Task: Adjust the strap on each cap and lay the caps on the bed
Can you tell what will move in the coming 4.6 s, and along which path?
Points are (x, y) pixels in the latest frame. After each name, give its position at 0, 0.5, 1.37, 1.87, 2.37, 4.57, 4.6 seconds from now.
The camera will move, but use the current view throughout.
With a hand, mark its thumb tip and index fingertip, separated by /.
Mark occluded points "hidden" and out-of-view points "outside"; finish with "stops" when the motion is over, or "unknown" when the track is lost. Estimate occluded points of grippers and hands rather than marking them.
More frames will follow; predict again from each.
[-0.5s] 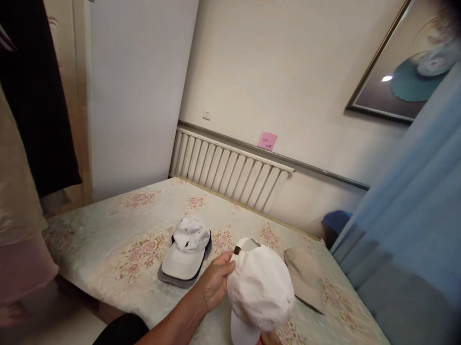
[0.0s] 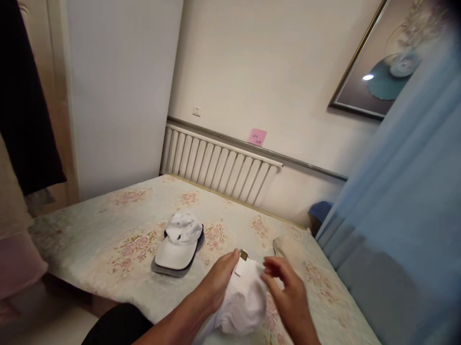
white CK logo cap: (243, 299) (240, 322) (245, 336) (245, 330) (211, 280) (182, 233) (182, 233)
beige cap: (290, 252) (290, 252) (290, 252) (290, 252) (290, 252) (253, 290) (253, 292)
left hand: (241, 252)/(248, 262) (249, 265)/(262, 274) (253, 289)/(253, 295) (245, 268)/(242, 275) (203, 234)/(202, 234) (244, 269)/(247, 260) (243, 268)/(247, 259)
right hand: (265, 271)/(267, 259) (250, 292)/(246, 271) (261, 285)/(252, 273) unknown

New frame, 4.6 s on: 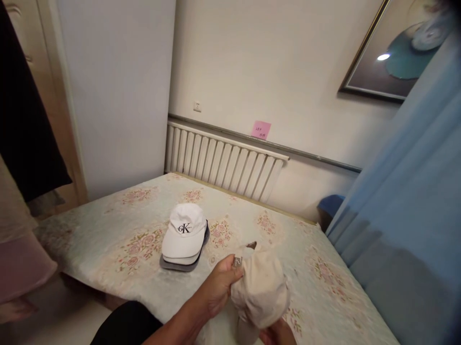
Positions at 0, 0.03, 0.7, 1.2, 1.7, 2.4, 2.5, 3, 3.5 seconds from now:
beige cap: (259, 290) (260, 291) (258, 331) outside outside (239, 329) (238, 319) (197, 243) (187, 223)
left hand: (248, 270)/(251, 260) (247, 270)/(251, 259) (257, 317)/(273, 274) (266, 300)/(266, 300) (259, 297)/(257, 304) (244, 269)/(240, 276) (239, 261)/(238, 266) (187, 198)/(196, 205) (179, 238)/(178, 227)

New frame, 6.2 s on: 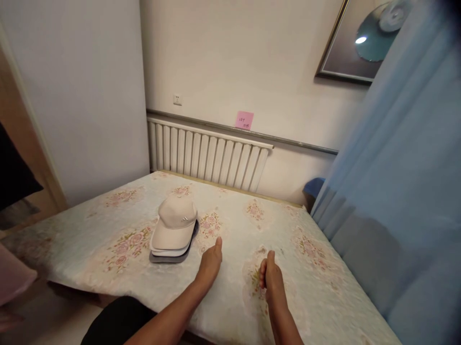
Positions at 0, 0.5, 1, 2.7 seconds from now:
left hand: (221, 238)/(223, 260) (215, 240)/(219, 262) (215, 244)/(218, 266) (204, 259)/(206, 263)

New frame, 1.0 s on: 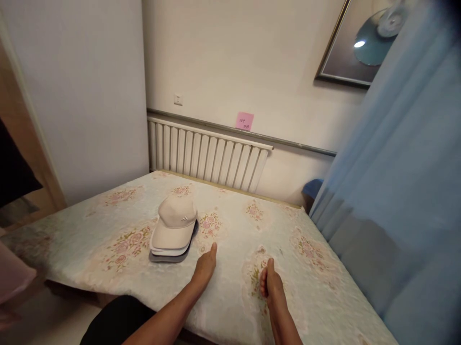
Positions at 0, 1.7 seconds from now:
left hand: (215, 242)/(218, 264) (204, 258)/(205, 261)

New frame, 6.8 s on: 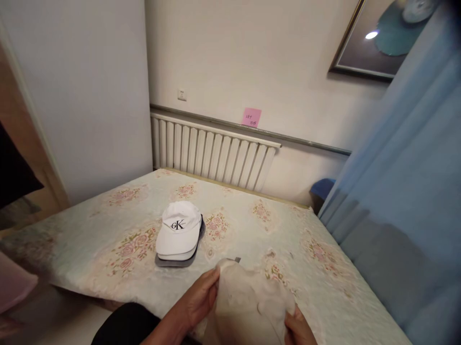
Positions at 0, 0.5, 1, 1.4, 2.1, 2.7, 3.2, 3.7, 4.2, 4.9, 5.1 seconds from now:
beige cap: (252, 305) (266, 313) (269, 268) (248, 309) (251, 316) (248, 317) (249, 313) (252, 314) (250, 307) (244, 314) (244, 316)
left hand: (222, 269)/(235, 266) (244, 275)/(246, 274) (248, 248)/(245, 242) (241, 286)/(234, 290) (245, 298)/(245, 293) (247, 300)/(245, 295) (248, 308)/(247, 299) (246, 305)/(244, 298) (239, 302)/(244, 291) (235, 306)/(237, 290) (234, 303)/(236, 289)
right hand: (280, 302)/(273, 280) (295, 301)/(281, 276) (290, 266)/(289, 254) (271, 308)/(274, 311) (262, 297)/(257, 288) (250, 307)/(244, 294) (252, 305)/(246, 296) (266, 293)/(263, 277) (273, 285)/(273, 289) (252, 298)/(256, 309) (252, 299)/(257, 311)

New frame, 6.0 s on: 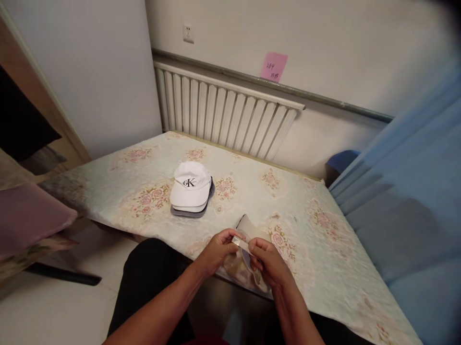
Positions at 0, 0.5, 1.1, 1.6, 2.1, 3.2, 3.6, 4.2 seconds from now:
left hand: (240, 249)/(243, 238) (243, 251)/(245, 240) (244, 251)/(244, 240) (239, 249)/(243, 241) (238, 250)/(236, 246) (237, 249)/(235, 247) (248, 256)/(247, 254) (253, 250)/(248, 256)
right hand: (249, 245)/(252, 253) (248, 244)/(247, 249) (245, 247)/(247, 245) (259, 259)/(257, 250) (266, 261)/(266, 258) (265, 252)/(263, 251) (251, 257)/(249, 251) (252, 261)/(257, 255)

